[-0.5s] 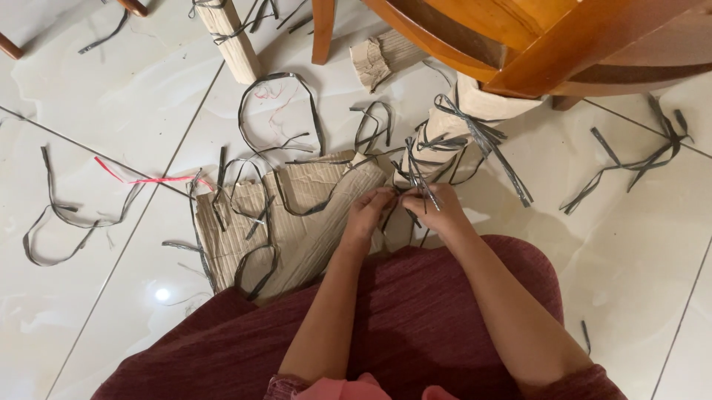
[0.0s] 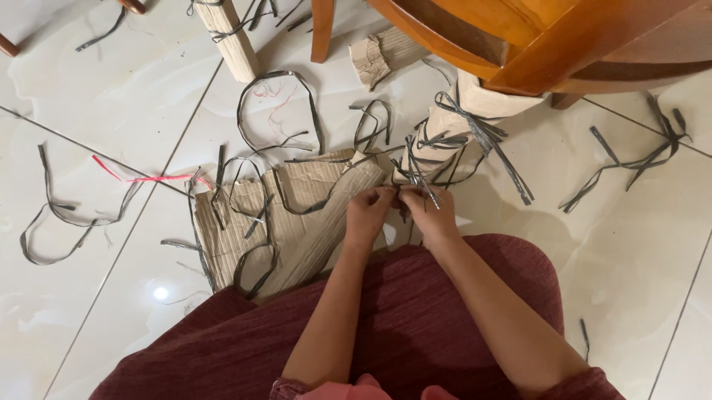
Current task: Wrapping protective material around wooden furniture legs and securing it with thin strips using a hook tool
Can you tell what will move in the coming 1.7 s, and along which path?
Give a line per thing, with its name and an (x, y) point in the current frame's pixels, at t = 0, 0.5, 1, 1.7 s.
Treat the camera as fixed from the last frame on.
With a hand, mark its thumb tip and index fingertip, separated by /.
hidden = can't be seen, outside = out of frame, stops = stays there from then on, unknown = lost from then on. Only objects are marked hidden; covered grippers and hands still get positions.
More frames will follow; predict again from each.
left hand: (390, 187)/(394, 192) (393, 191)/(389, 195) (399, 194)/(400, 191) (378, 186)/(376, 185)
right hand: (398, 194)/(399, 189) (406, 193)/(412, 192) (409, 197)/(416, 194) (411, 189)/(421, 189)

